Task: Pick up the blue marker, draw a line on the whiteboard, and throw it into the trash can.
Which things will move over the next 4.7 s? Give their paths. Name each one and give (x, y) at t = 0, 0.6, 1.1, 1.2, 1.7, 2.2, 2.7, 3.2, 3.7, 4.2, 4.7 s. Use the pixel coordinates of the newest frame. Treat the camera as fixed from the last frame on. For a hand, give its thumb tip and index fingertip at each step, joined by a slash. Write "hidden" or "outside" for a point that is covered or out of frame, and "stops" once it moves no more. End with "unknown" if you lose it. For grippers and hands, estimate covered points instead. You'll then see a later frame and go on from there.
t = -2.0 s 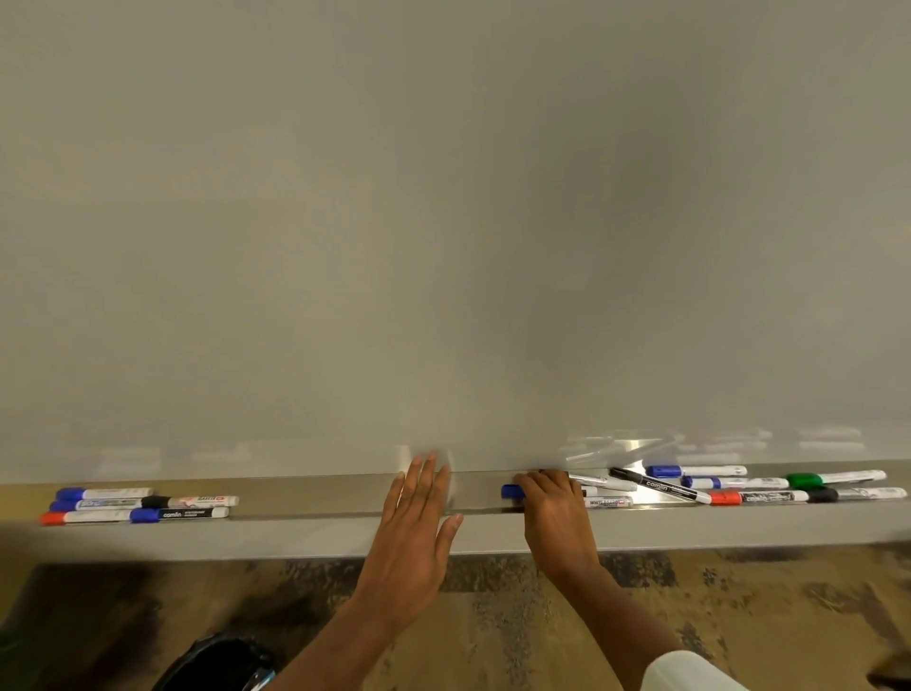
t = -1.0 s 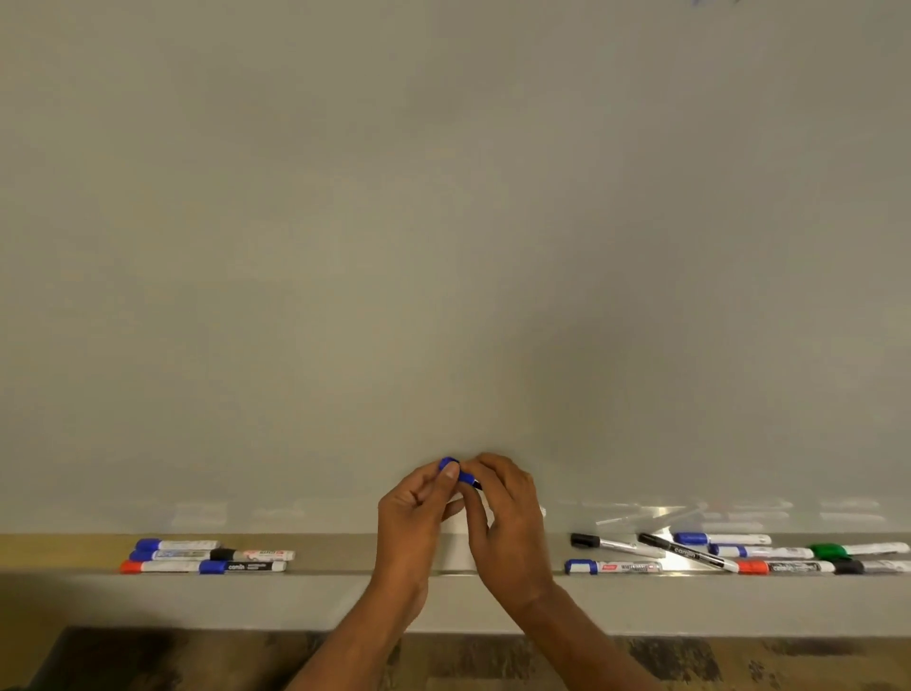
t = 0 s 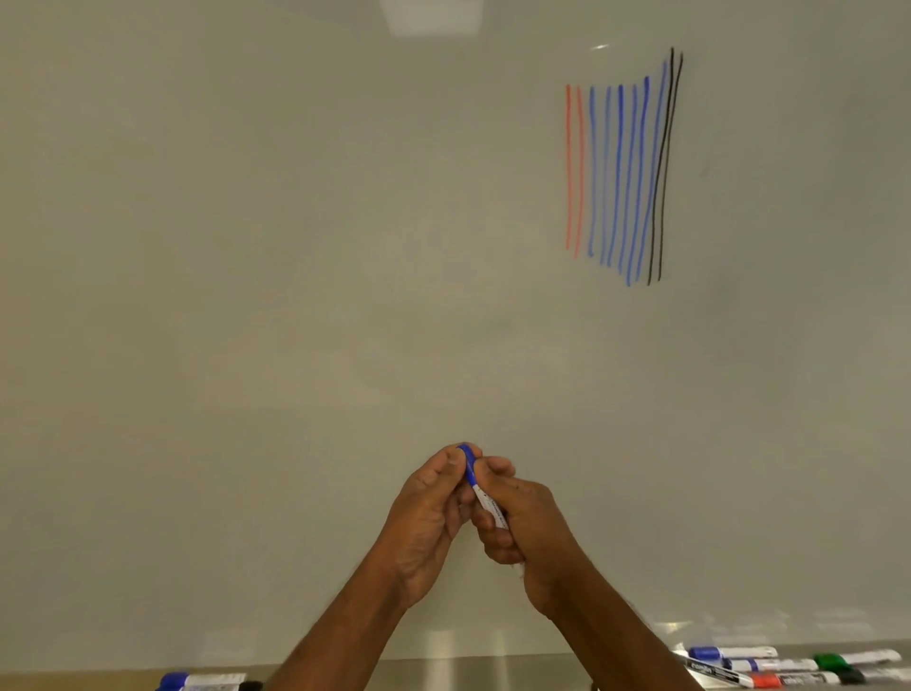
blue-capped marker with white barrel: (488, 504) (576, 405) (734, 238) (744, 213) (748, 100) (732, 193) (743, 278) (749, 109) (714, 315) (655, 323) (516, 361)
left hand: (459, 454)/(485, 454) (455, 343)/(469, 336) (510, 207)/(513, 187) (521, 191)/(526, 169) (533, 168)/(522, 130) (530, 168)/(520, 128) (532, 168)/(518, 128) (531, 170)/(521, 129) (532, 169)/(522, 131) (500, 221)/(491, 187) (398, 290)/(426, 269)
right hand: (477, 461)/(470, 506) (573, 379)/(554, 354) (741, 189)/(686, 190) (739, 174)/(706, 178) (734, 77)/(736, 64) (717, 170)/(718, 160) (722, 264)/(723, 249) (729, 88)/(740, 58) (698, 285)/(680, 286) (609, 319)/(610, 305) (496, 354)/(473, 325)

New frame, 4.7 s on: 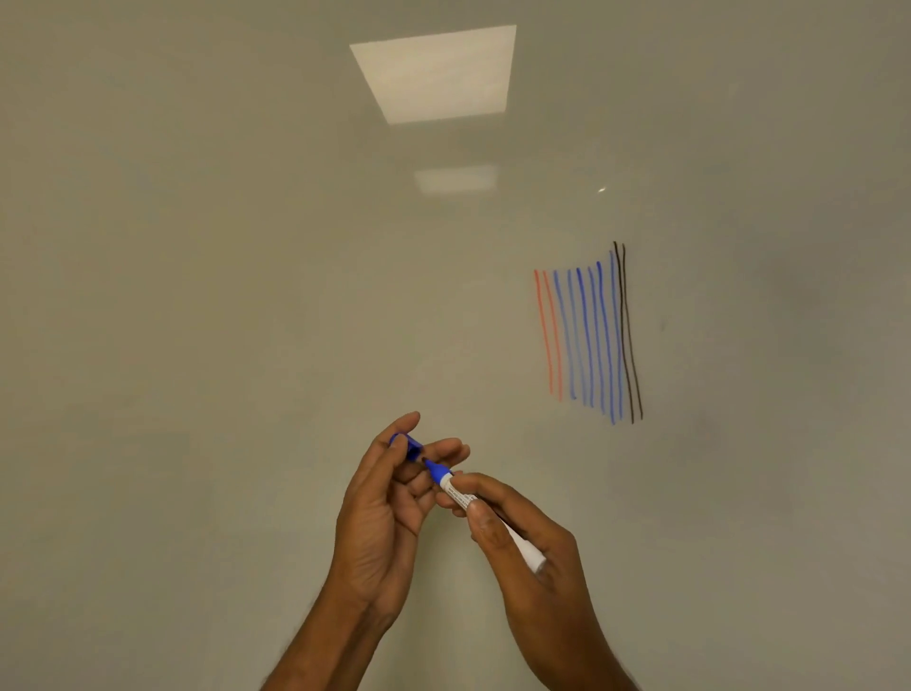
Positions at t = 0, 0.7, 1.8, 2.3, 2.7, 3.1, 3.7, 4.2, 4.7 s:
blue-capped marker with white barrel: (487, 514) (429, 564) outside outside outside outside hidden hidden hidden
left hand: (395, 442)/(421, 421) (365, 519)/(394, 501) outside outside outside outside outside outside outside
right hand: (469, 508)/(449, 480) (415, 561)/(402, 539) outside outside outside outside outside outside outside

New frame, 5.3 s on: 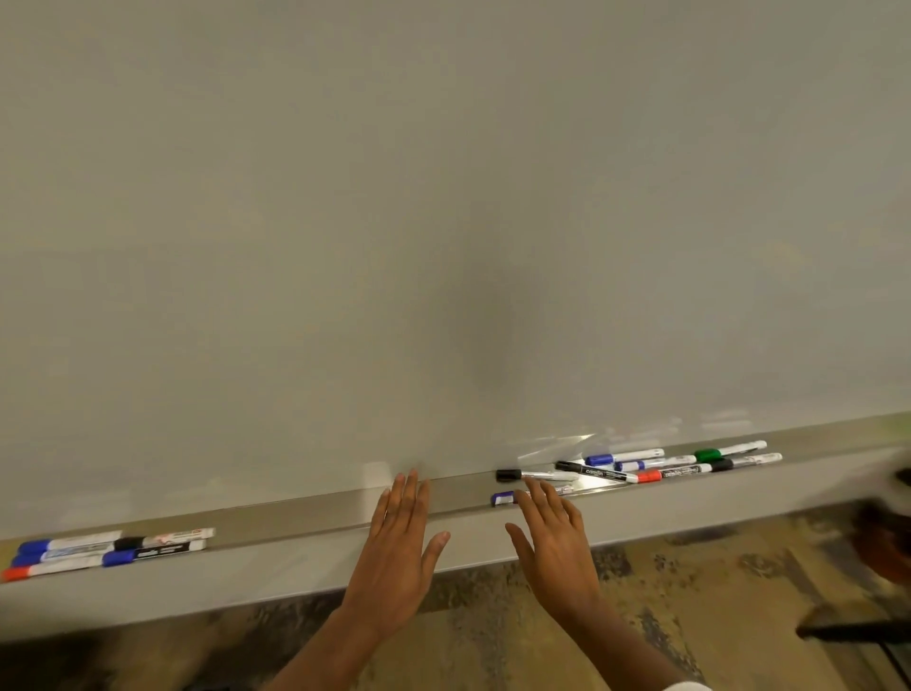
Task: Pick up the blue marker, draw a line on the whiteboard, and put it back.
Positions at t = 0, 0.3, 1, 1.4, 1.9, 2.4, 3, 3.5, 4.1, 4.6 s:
blue marker with red logo and blue-white cap: (524, 496) (524, 496) (520, 498) (496, 472) (437, 413) (378, 392) (372, 267) outside hidden hidden
left hand: (444, 534)/(424, 476) (470, 521)/(451, 469) (467, 509)/(460, 474) (451, 476)/(446, 458) (402, 394)/(419, 379) (329, 305)/(378, 303) (122, 12)/(195, 20) unknown
right hand: (511, 526)/(517, 498) (522, 537)/(519, 500) (512, 513)/(504, 493) (484, 477)/(478, 461) (414, 407)/(412, 380) (360, 321)/(340, 393) (352, 166)/(311, 132) unknown

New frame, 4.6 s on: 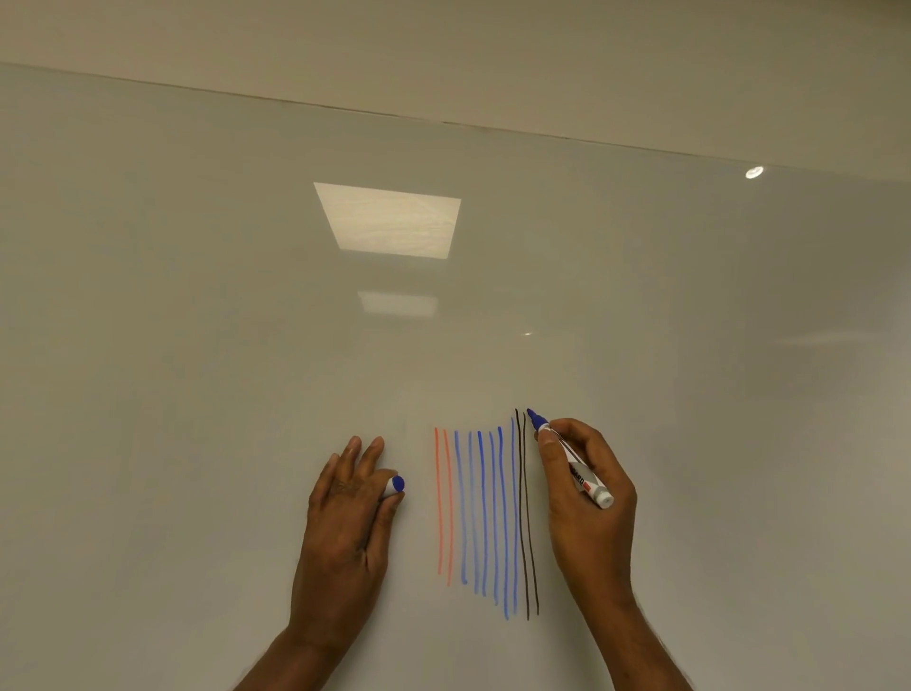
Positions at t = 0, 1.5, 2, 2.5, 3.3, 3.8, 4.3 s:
blue marker with red logo and blue-white cap: (572, 460) (575, 464) (584, 600) outside outside outside outside
left hand: (395, 499)/(394, 468) (397, 502)/(396, 471) (398, 502)/(396, 470) (395, 501)/(393, 469) (250, 638)/(282, 597) outside/(192, 690) outside
right hand: (552, 446)/(553, 433) (557, 446)/(561, 428) (559, 581)/(567, 556) (567, 688)/(570, 665) outside outside outside

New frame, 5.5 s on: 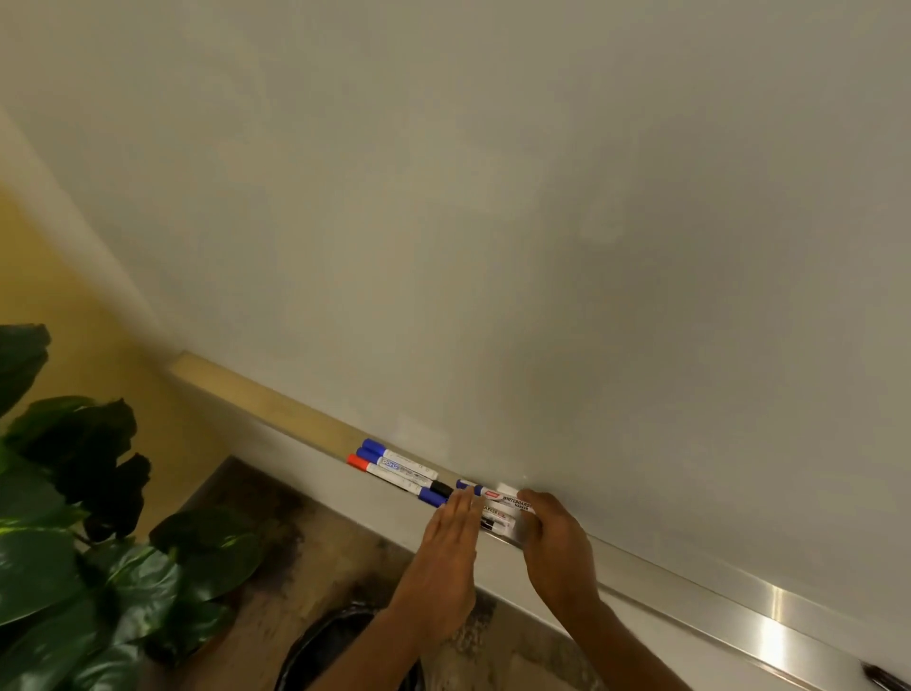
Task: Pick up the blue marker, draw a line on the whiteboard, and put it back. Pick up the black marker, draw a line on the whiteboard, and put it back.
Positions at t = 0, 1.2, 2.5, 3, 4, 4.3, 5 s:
black-capped marker with white barrel: (890, 680) (890, 680) (890, 680) (882, 684) (889, 593) outside outside
left hand: (468, 547)/(469, 489) (478, 530)/(481, 480) outside/(788, 622) outside/(840, 638) outside outside unknown
right hand: (526, 512)/(518, 493) (531, 528)/(525, 518) outside outside outside outside unknown

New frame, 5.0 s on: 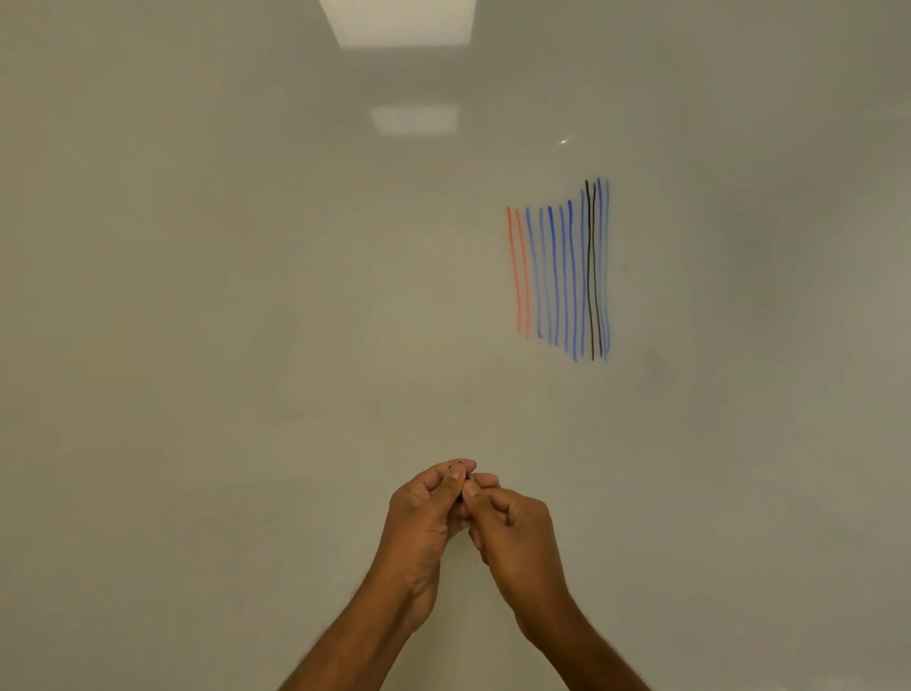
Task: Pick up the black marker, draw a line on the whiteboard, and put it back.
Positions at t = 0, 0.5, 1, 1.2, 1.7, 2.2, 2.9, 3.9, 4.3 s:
black-capped marker with white barrel: (475, 510) (533, 430) (640, 310) (666, 282) (653, 221) (653, 308) (657, 325) (658, 368) (666, 390)
left hand: (457, 468)/(476, 467) (415, 364)/(427, 352) (448, 297)/(452, 258) (473, 261)/(470, 226) (483, 255)/(472, 222) (482, 255)/(473, 220) (481, 255)/(472, 222) (482, 257)/(474, 226) (472, 263)/(464, 229)
right hand: (471, 482)/(458, 517) (528, 390)/(516, 368) (661, 264)/(614, 258) (668, 238)/(650, 237) (649, 187)/(647, 189) (649, 278)/(647, 275) (646, 298)/(650, 291) (655, 340)/(658, 329) (658, 359)/(659, 356)

